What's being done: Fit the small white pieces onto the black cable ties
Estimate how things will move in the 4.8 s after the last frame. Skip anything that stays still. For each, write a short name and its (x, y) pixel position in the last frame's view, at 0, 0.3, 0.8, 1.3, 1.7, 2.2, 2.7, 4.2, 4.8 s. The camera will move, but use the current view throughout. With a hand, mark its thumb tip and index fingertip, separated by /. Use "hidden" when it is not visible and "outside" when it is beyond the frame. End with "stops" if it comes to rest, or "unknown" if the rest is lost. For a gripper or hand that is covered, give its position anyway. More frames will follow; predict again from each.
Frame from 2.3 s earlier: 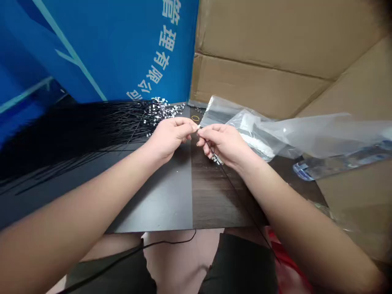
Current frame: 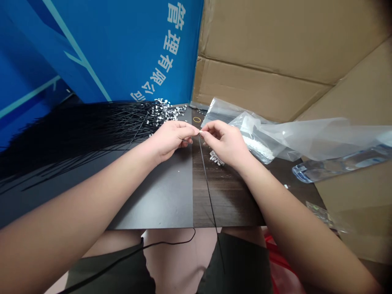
black cable tie: (211, 201) (206, 201) (205, 204) (202, 202) (201, 203) (180, 206) (176, 203) (165, 198) (164, 200)

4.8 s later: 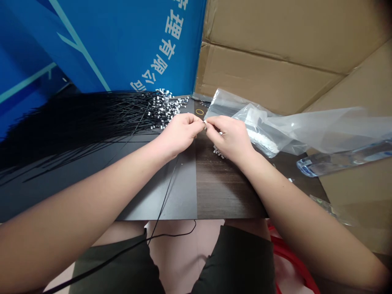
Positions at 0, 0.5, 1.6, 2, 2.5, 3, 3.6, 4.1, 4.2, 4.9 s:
black cable tie: (167, 192) (167, 192) (161, 182) hidden hidden hidden hidden hidden hidden hidden
left hand: (205, 126)/(201, 131) (204, 125)/(200, 130) (204, 126)/(200, 134) (142, 66)/(143, 62) (234, 158)/(219, 164) (230, 144)/(214, 154) (225, 134)/(212, 146) (170, 54)/(180, 90) (198, 69)/(205, 109) (216, 114)/(214, 127)
right hand: (209, 126)/(206, 134) (208, 126)/(206, 135) (211, 121)/(208, 113) (234, 109)/(227, 109) (205, 106)/(206, 106) (203, 105)/(205, 107) (214, 76)/(211, 79) unknown

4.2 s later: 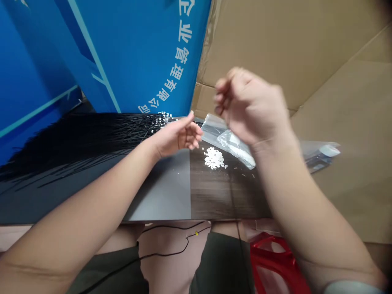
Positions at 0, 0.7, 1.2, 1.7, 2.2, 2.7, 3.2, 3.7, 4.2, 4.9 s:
black cable tie: hidden (183, 193) (182, 199) (187, 193) (194, 187) (195, 183) (195, 183) (195, 180) (194, 183) (190, 195)
small white plastic piece: hidden hidden hidden hidden hidden hidden hidden hidden (199, 140) (202, 131)
left hand: (195, 108)/(199, 132) (207, 135)/(206, 144) (208, 140)/(206, 147) (205, 135)/(206, 143) (208, 152)/(207, 152) (208, 153)/(204, 156) (203, 151)/(199, 153) (204, 153)/(198, 157) (200, 142)/(197, 145) (205, 134)/(202, 136)
right hand: (233, 63)/(226, 91) (204, 129)/(202, 131) (204, 129)/(204, 132) (207, 129)/(208, 132) (214, 125)/(215, 126) (214, 123)/(216, 126) (214, 122)/(215, 126) (215, 119)/(216, 124) (212, 125)/(214, 128) (202, 130)/(202, 133)

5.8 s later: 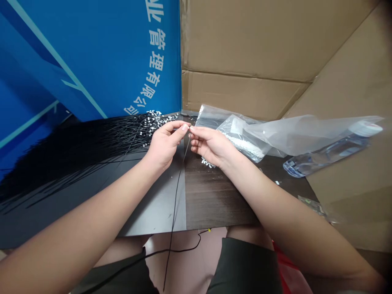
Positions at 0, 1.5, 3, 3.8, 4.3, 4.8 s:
black cable tie: (175, 204) (193, 209) (218, 194) (218, 190) (218, 190) (209, 188)
left hand: (190, 127)/(188, 126) (185, 132)/(183, 134) (188, 133)/(186, 136) (192, 131)/(187, 136) (189, 134)/(184, 139) (185, 132)/(181, 134)
right hand: (189, 127)/(190, 132) (187, 134)/(189, 135) (189, 133)/(189, 133) (191, 133)/(191, 134) (189, 133)/(190, 134) (181, 137)/(191, 135)

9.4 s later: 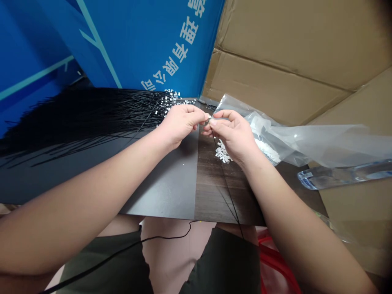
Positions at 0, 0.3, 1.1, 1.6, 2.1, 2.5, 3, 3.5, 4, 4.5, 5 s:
black cable tie: (225, 180) (223, 184) (204, 198) (200, 199) (180, 200) (179, 197) (177, 197) (174, 197) (175, 192) (172, 191) (170, 190)
right hand: (208, 120)/(216, 118) (209, 122)/(208, 121) (215, 119)/(212, 123) (214, 121)/(211, 123) stops

